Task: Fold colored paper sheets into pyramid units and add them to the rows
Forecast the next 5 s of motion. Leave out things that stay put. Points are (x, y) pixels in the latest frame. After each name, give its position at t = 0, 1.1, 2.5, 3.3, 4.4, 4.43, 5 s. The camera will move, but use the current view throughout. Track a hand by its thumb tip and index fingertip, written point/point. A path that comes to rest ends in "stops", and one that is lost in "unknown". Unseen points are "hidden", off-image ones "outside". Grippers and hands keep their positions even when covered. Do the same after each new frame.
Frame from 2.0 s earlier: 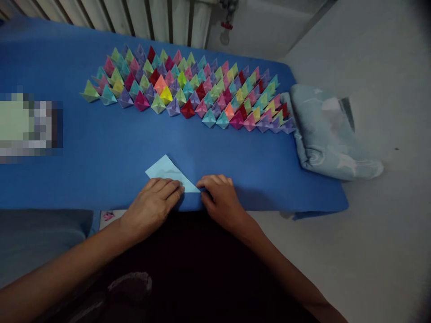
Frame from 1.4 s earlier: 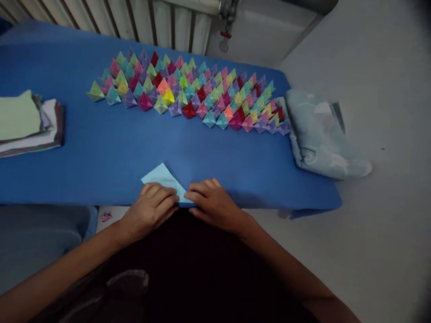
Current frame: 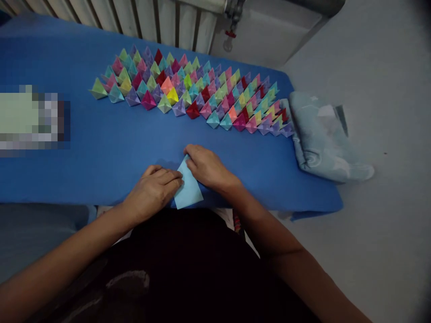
light blue origami paper: (187, 187) (188, 179) (188, 178) (187, 180) (180, 196) (179, 197) (181, 229)
left hand: (178, 185)/(184, 184) (176, 190)/(180, 187) (178, 179)/(187, 176) (158, 192)/(177, 184) (173, 205)/(167, 204) (171, 206)/(165, 205) (166, 223)/(163, 224)
right hand: (191, 158)/(184, 157) (201, 197)/(198, 198) (204, 195)/(196, 190) (197, 200)/(194, 191) (201, 228)/(193, 220) (202, 229)/(196, 219) (180, 218)/(175, 202)

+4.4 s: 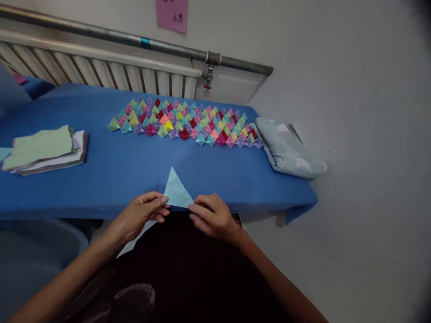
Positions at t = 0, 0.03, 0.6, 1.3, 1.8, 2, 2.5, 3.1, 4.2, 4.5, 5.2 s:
light blue origami paper: (176, 191) (176, 191) (178, 206) (184, 207) (181, 204) (175, 209) (170, 204) (174, 204) (180, 204) (182, 202) (187, 189)
left hand: (171, 198)/(166, 201) (170, 197)/(165, 201) (167, 205)/(164, 212) (169, 209)/(170, 213) (175, 183)/(176, 197) (180, 186)/(175, 197) (170, 187)/(164, 193) (175, 185)/(169, 192) (181, 201)/(177, 205) (178, 198)/(173, 204) (178, 183)/(174, 193)
right hand: (195, 216)/(188, 210) (196, 214)/(190, 206) (176, 190)/(173, 183) (183, 202)/(178, 191) (183, 194)/(175, 192) (181, 198)/(170, 195) (189, 198)/(178, 187) (175, 197)/(180, 200) (182, 196)/(184, 198) (187, 191)/(187, 197) (190, 176)/(190, 174)

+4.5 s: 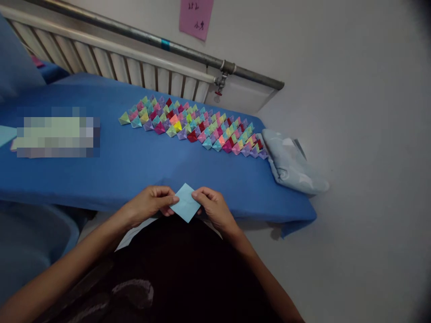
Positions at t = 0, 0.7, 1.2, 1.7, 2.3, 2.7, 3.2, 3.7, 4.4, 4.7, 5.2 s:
light blue origami paper: (186, 203) (191, 190) (189, 192) (191, 191) (190, 192) (190, 192) (190, 192) (191, 191) (189, 192) (192, 191) (195, 194)
left hand: (183, 199)/(177, 204) (183, 183)/(177, 193) (180, 183)/(182, 182) (176, 190)/(186, 191) (179, 195)/(186, 191) (180, 191)/(185, 188) (178, 186)/(180, 189) (181, 184)/(179, 187) (176, 182)/(171, 183) (186, 181)/(193, 179) (188, 188)/(197, 190)
right hand: (192, 192)/(191, 198) (195, 178)/(195, 176) (195, 181)/(193, 182) (203, 196)/(195, 188) (195, 201)/(192, 194) (199, 196)/(191, 192) (201, 192)/(198, 195) (201, 188)/(201, 194) stops

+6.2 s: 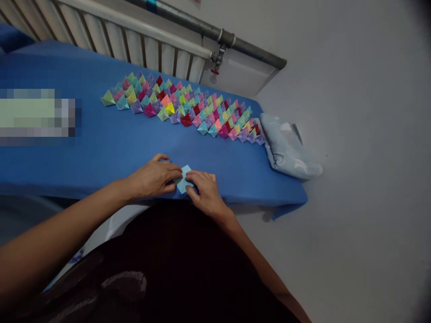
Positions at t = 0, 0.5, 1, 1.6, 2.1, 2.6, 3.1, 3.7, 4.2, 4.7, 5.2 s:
right hand: (189, 185)/(182, 181) (192, 183)/(185, 180) (186, 182)/(183, 180) (185, 178)/(181, 178) (184, 175)/(184, 179) (186, 174)/(186, 177) (185, 175)/(181, 169) (185, 176)/(183, 168) (185, 176)/(184, 166) (185, 176)/(184, 166) (190, 179)/(183, 172)

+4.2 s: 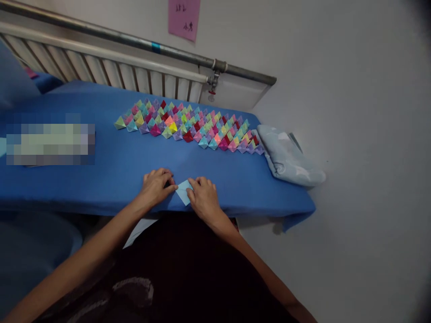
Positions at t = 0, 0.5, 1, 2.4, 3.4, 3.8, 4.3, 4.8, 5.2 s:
light blue origami paper: (185, 191) (187, 193) (188, 190) (186, 182) (189, 188) (184, 178) (184, 191) (186, 187) (187, 187)
left hand: (175, 184)/(172, 185) (182, 194)/(188, 191) (183, 199)/(190, 192) (185, 184)/(179, 181) (188, 186)/(185, 190) (176, 176)/(180, 180) (175, 196)/(181, 193) (180, 185)/(175, 188) (180, 184)/(174, 186)
right hand: (188, 188)/(187, 179) (189, 188)/(187, 179) (193, 191)/(186, 184) (213, 187)/(209, 182) (190, 186)/(188, 190) (189, 182)/(183, 180) (190, 199)/(187, 195) (193, 190)/(193, 195) (193, 190)/(195, 196)

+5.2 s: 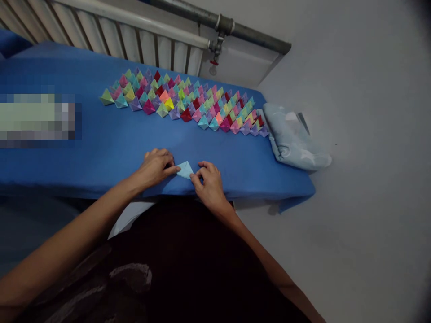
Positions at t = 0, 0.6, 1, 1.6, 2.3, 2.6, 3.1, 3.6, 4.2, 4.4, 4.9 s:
left hand: (178, 167)/(171, 170) (179, 168)/(171, 170) (179, 169)/(172, 170) (178, 168)/(171, 169) (178, 168)/(170, 170) (178, 168)/(171, 170) (179, 168)/(170, 170) (179, 168)/(172, 169) (177, 166)/(166, 168) (174, 167)/(169, 168) (178, 185)/(180, 174)
right hand: (193, 173)/(194, 180) (193, 174)/(196, 179) (199, 176)/(193, 175) (198, 181)/(196, 180) (197, 180)/(197, 182) (199, 183)/(194, 180) (199, 185)/(193, 181) (186, 181)/(182, 174) stops

